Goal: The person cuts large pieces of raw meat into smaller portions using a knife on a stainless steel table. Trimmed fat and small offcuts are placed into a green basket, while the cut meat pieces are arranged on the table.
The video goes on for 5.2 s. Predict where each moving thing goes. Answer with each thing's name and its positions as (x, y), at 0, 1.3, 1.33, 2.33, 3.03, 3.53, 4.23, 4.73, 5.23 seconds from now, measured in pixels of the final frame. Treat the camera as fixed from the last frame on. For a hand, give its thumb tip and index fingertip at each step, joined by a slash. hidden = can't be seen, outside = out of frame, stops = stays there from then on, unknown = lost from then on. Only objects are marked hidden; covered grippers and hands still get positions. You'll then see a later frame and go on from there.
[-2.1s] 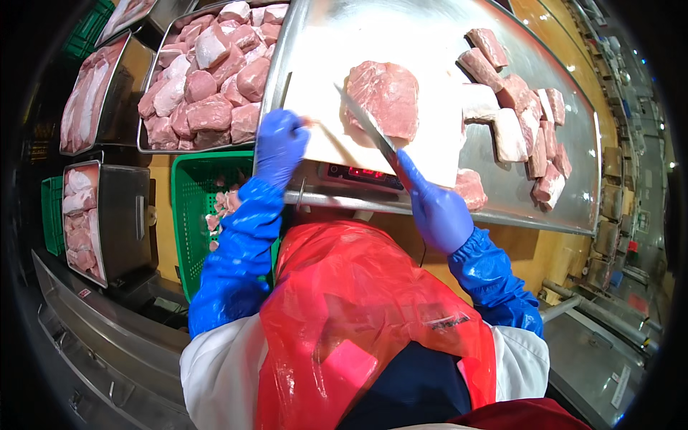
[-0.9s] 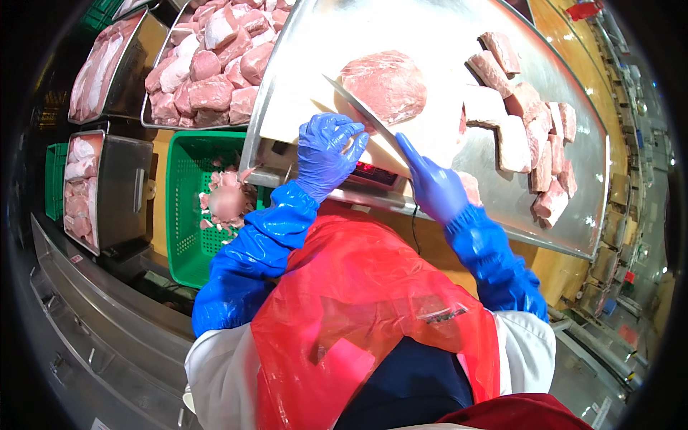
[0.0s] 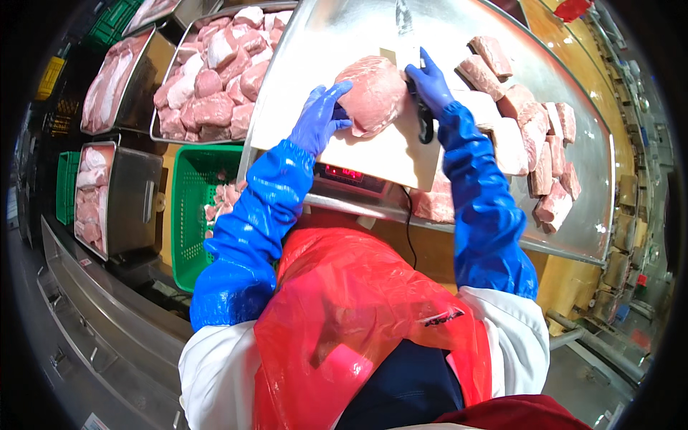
large kitchen knife: (413, 67) (389, 171) (392, 172) (348, 129) (291, 96) (502, 176) (487, 189) (518, 186) (431, 92)
pork loin chunk with white fat cap: (372, 95) (349, 102) (349, 102) (349, 102) (248, 116) (242, 63) (225, 74) stops
pale pink pork loin chunk: (433, 202) (433, 202) (433, 202) (433, 202) (433, 202) (433, 202) (454, 200) (500, 174) (370, 95)
left hand: (350, 119)/(352, 89) (303, 147)/(297, 141) (310, 145)/(304, 139) (248, 134)/(243, 138) (229, 115)/(240, 104) (246, 93)/(249, 93) (443, 195)/(428, 181) (489, 187)/(498, 161) (308, 101)/(307, 84)
right hand: (411, 67)/(423, 47) (424, 194)/(406, 161) (433, 198)/(415, 165) (397, 172)/(369, 134) (283, 83)/(287, 90) (489, 180)/(485, 181) (476, 198)/(472, 194) (514, 180)/(492, 163) (426, 84)/(419, 85)

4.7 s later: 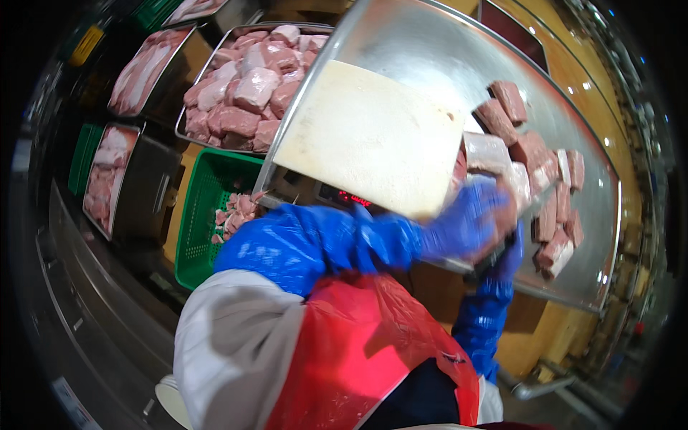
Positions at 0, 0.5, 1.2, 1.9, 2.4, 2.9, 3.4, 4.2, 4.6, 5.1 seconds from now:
large kitchen knife: (518, 228) (443, 131) (370, 166) (352, 134) (376, 156) (422, 226) (412, 180) (353, 129) (398, 209) (351, 187)
pale pink pork loin chunk: (499, 215) (385, 129) (385, 129) (385, 129) (385, 129) (385, 129) (380, 137) (372, 132) stops
thin fatty meat trimming: hidden hidden (342, 145) (340, 146) (338, 147) (271, 101) hidden hidden hidden hidden
left hand: (489, 227)/(500, 202) (327, 128)/(327, 110) (344, 157)/(343, 152) (338, 156)/(339, 149) (324, 143)/(325, 139) (254, 118)/(250, 122) (405, 115)/(408, 102) (348, 170)/(348, 162) (332, 161)/(331, 147) (323, 144)/(321, 139)
right hand: (514, 222)/(495, 204) (439, 123)/(433, 123) (394, 205)/(387, 169) (374, 182)/(369, 138) (393, 213)/(388, 164) (459, 272)/(445, 234) (402, 191)/(420, 174) (377, 172)/(372, 132) (438, 248)/(426, 209) (366, 243)/(358, 195)

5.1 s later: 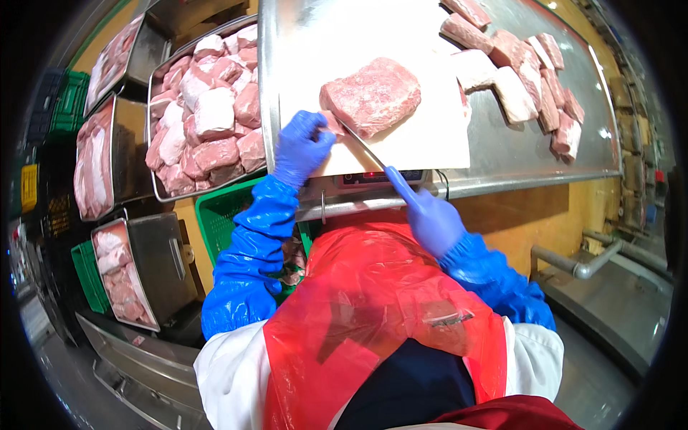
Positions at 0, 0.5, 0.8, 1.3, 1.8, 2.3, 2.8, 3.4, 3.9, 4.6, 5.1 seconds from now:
large kitchen knife: (378, 161) (350, 126) (418, 144) (344, 104) (444, 166) (342, 120) (343, 67) (449, 65) (383, 82) (510, 153) (489, 167)
pale pink pork loin chunk: (372, 98) (372, 98) (376, 99) (370, 106) (370, 106) (370, 106) (370, 106) (370, 106) (179, 170) hidden hidden
small pink meat offcut: (332, 124) (323, 115) (329, 131) (340, 159) (296, 107) (260, 175) (238, 228) hidden hidden hidden hidden
left hand: (328, 130)/(324, 126) (302, 99)/(302, 101) (328, 107)/(331, 80) (341, 158)/(338, 146) (316, 109)/(307, 97) (328, 141)/(328, 136) (261, 239)/(252, 230) (276, 150)/(269, 132) (177, 181)/(179, 160) (466, 147)/(472, 127) (456, 91)/(443, 70)
right hand: (415, 208)/(390, 167) (380, 185)/(361, 136) (445, 193)/(441, 150) (367, 137)/(360, 90) (502, 200)/(467, 170) (391, 164)/(362, 124) (370, 96)/(356, 61) (429, 73)/(425, 71) (380, 110)/(378, 97) (502, 158)/(496, 159) (483, 171)/(476, 168)

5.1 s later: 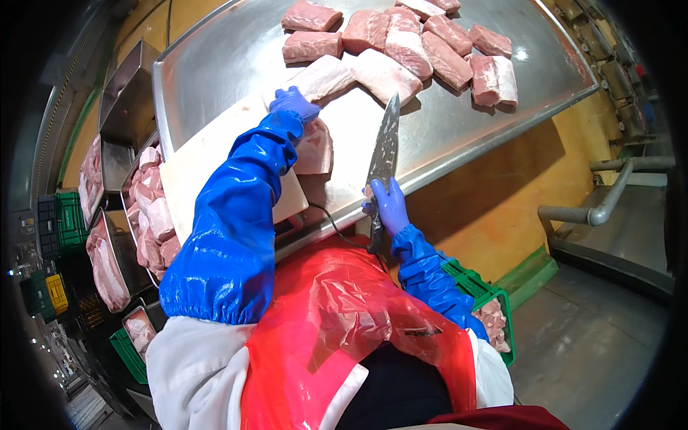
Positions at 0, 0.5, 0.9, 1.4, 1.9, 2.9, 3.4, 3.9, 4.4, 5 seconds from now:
large kitchen knife: (382, 172) (394, 141) (347, 112) (274, 184) (243, 175) (190, 195) (266, 245) (245, 241) (237, 139) (246, 193)
dark pink pork loin chunk: (314, 147) (356, 157) (295, 140) (209, 207) (198, 201) (206, 191) (206, 191) (206, 191) (209, 169) (198, 175)
long fat-covered pork piece: (320, 81) (307, 84) stops
pink meat strip: hidden hidden hidden hidden hidden hidden (208, 217) (212, 217) (225, 206) (227, 202)
left hand: (316, 114)/(299, 100) (363, 134)/(343, 127) (288, 105)/(287, 94) (196, 178)/(178, 163) (184, 193)/(176, 182) (229, 230)/(222, 228) (207, 223)/(203, 224) (199, 219)/(197, 223) (220, 213)/(213, 211) (225, 215)/(222, 207)
right hand: (372, 182)/(370, 180) (383, 149)/(382, 148) (342, 125)/(336, 123) (267, 190)/(269, 186) (246, 203)/(249, 199) (231, 217)/(202, 188) (312, 271)/(267, 241) (280, 268)/(246, 236) (235, 155)/(240, 118) (289, 195)/(249, 188)

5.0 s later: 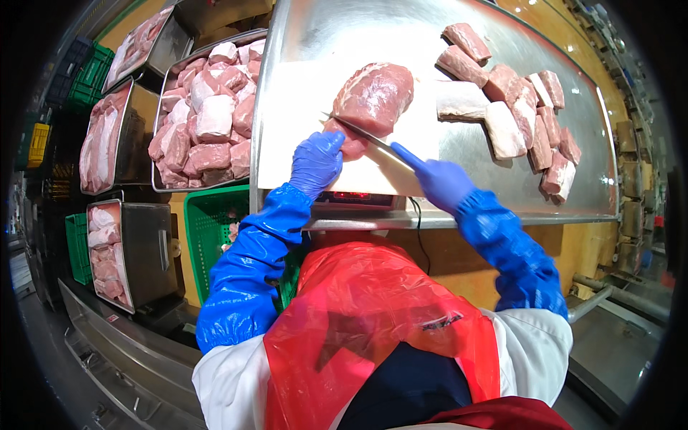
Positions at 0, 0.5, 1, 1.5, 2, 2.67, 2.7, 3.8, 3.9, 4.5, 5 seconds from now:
large kitchen knife: (385, 147) (352, 117) (346, 105) (425, 188) (457, 151) (350, 140) (347, 138) (400, 199) (388, 196) (384, 208) (334, 129)
dark pink pork loin chunk: (374, 99) (374, 99) (374, 99) (374, 99) (385, 115) (353, 127) stops
pink meat strip: (347, 141) (336, 136) (339, 134) (233, 181) hidden hidden hidden hidden hidden hidden hidden
flat pink meat offcut: hidden hidden hidden hidden hidden hidden hidden (312, 147) (307, 145) (305, 135) (305, 135)
left hand: (336, 151)/(339, 142) (318, 139)/(325, 134) (333, 148)/(338, 129) (239, 213)/(234, 209) (410, 87)/(411, 78) (322, 161)/(317, 151) (329, 164)/(325, 156) (308, 158)/(307, 148) (311, 165)/(310, 148) (319, 160)/(315, 152) (330, 162)/(326, 159)
right hand: (423, 176)/(397, 146) (378, 161)/(366, 113) (386, 169)/(367, 118) (464, 228)/(447, 189) (440, 176)/(470, 146) (375, 171)/(376, 127) (369, 175)/(367, 130) (443, 241)/(411, 205) (427, 237)/(406, 197) (412, 246)/(398, 204) (359, 180)/(353, 130)

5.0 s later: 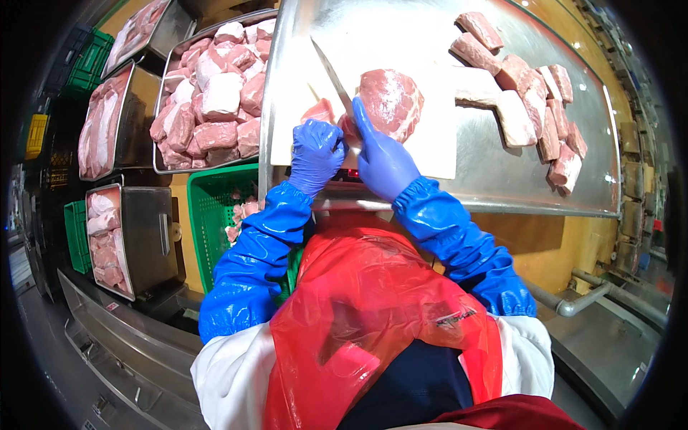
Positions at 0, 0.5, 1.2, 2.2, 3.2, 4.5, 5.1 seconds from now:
large kitchen knife: (349, 107) (371, 124) (355, 99) (465, 99) (398, 147) (368, 71) (479, 129)
dark pink pork loin chunk: (388, 105) (388, 105) (388, 105) (388, 105) (366, 106) (309, 123) (182, 89)
left hand: (343, 142)/(339, 139) (345, 147)/(341, 139) (358, 139)/(358, 139) (304, 144)/(299, 116) (381, 116)/(382, 98) (260, 159)/(255, 141) (168, 105)/(170, 112)
right hand: (374, 159)/(369, 109) (410, 175)/(388, 131) (399, 148)/(371, 109) (461, 113)/(478, 78) (404, 190)/(413, 144) (363, 68)/(358, 73) (473, 141)/(468, 138)

